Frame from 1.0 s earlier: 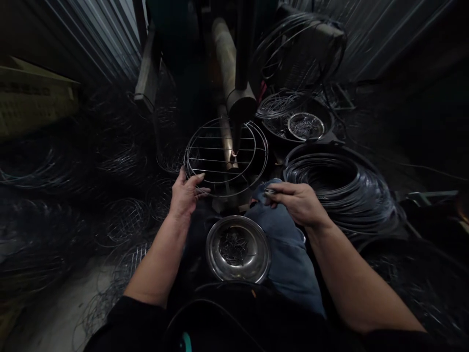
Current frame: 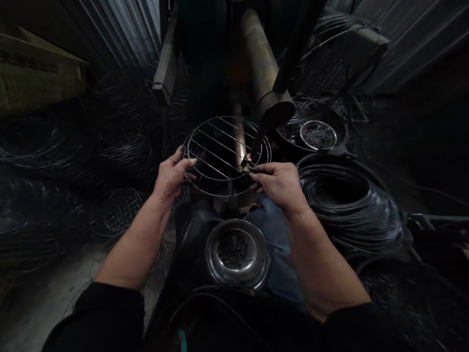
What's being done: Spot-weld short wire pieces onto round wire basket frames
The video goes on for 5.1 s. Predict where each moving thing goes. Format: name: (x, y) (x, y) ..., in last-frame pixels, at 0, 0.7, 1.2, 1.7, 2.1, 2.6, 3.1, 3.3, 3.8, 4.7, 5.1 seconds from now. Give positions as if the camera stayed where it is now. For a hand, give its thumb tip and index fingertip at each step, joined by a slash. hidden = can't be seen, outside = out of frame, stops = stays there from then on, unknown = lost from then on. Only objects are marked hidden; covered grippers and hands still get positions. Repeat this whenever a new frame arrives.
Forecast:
round wire basket frame: (227, 155) (227, 155) (233, 148) (233, 145) (235, 147) (235, 148) (234, 150) (234, 150) (235, 151) (239, 148) (238, 147)
short wire pieces: (248, 169) (247, 171) (248, 172) (250, 168) (250, 165) (250, 166) (251, 171) (251, 173) (252, 178) (251, 172) (250, 171)
left hand: (196, 161)/(189, 146) (195, 157)/(189, 144) (200, 149)/(196, 134) (200, 145)/(198, 131) (202, 144)/(199, 132) (202, 144)/(199, 132) (202, 145)/(202, 136) (202, 145)/(202, 137) (204, 146)/(199, 139) (210, 145)/(206, 136) (208, 146)/(205, 139)
right hand: (248, 174)/(246, 174) (247, 174)/(245, 173) (250, 176)/(250, 175) (250, 172)/(251, 171) (251, 169)/(249, 168) (251, 169)/(249, 169) (263, 170)/(269, 168) (263, 179)/(274, 178) (252, 181)/(254, 178) (250, 175)/(250, 176) (251, 175)/(251, 175)

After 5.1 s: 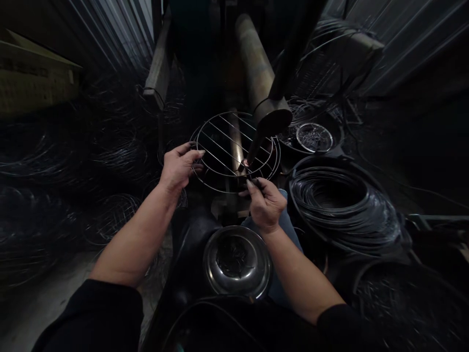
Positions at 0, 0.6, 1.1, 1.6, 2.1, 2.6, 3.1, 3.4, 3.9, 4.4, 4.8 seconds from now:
short wire pieces: (248, 176) (247, 173) (248, 170) (248, 170) (251, 194) (253, 217) (245, 189) (242, 180) (245, 170) stops
left hand: (204, 151)/(201, 143) (205, 148)/(201, 142) (205, 146)/(202, 139) (206, 145)/(203, 138) (205, 134)/(198, 127) (204, 140)/(200, 125) (205, 157)/(196, 141) (206, 162)/(194, 145) (208, 157)/(196, 140) (211, 155)/(201, 138) (210, 153)/(200, 137)
right hand: (249, 181)/(248, 180) (248, 176)/(247, 176) (249, 174)/(248, 173) (248, 174)/(248, 174) (265, 195)/(275, 190) (252, 221)/(255, 217) (249, 199)/(248, 194) (242, 185)/(240, 182) (242, 174)/(239, 175) (248, 178)/(247, 177) (248, 177)/(246, 176)

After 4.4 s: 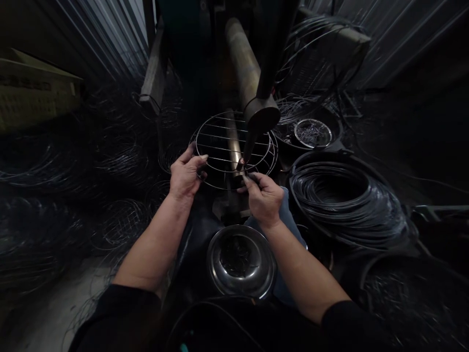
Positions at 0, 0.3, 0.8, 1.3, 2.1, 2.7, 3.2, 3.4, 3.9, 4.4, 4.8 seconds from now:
round wire basket frame: (234, 150) (233, 148) (232, 149) (227, 152) (220, 156) (226, 153) (228, 150) (229, 151) (230, 152) (226, 169) (224, 161)
right hand: (245, 177)/(244, 175) (245, 175)/(243, 175) (244, 171)/(242, 173) (255, 192)/(264, 185) (234, 177)/(232, 178) (243, 175)/(244, 175) (244, 170)/(244, 172) (245, 169)/(244, 172) (264, 182)/(260, 182) (255, 203)/(253, 199) (240, 185)/(236, 182)

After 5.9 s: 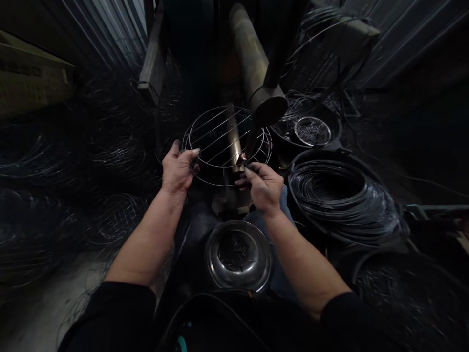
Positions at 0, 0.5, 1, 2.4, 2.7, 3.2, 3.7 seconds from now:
short wire pieces: (245, 165) (245, 162) (245, 169) (248, 182) (248, 183) (244, 171) (244, 169)
left hand: (199, 149)/(178, 139) (200, 148)/(182, 135) (199, 148)/(182, 135) (197, 159)/(179, 146) (198, 159)/(179, 145) (198, 157)/(178, 145) (199, 154)/(181, 141)
right hand: (246, 168)/(245, 168) (247, 164)/(245, 165) (246, 173)/(244, 169) (254, 186)/(251, 185) (256, 188)/(252, 184) (247, 174)/(240, 173) (246, 172)/(245, 170)

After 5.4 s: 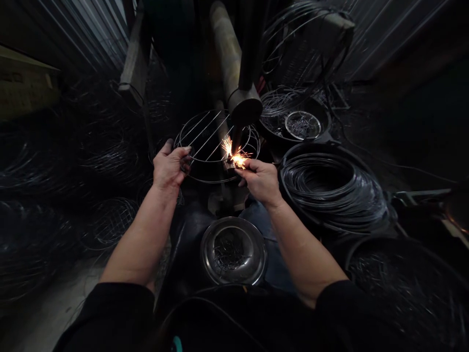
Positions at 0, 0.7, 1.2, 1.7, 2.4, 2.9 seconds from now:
round wire basket frame: (217, 147) (211, 152) (207, 156) (214, 155) (211, 150) (213, 145)
right hand: (235, 169)/(234, 169) (226, 259)/(224, 261) (241, 258)/(229, 251) (239, 182)/(234, 183) (235, 175)/(233, 171) (235, 168)/(234, 166)

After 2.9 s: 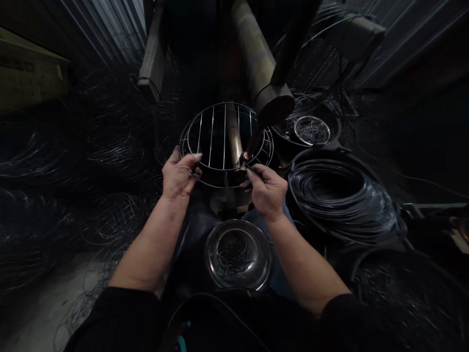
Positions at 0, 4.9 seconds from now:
right hand: (248, 170)/(246, 167) (278, 229)/(278, 225)

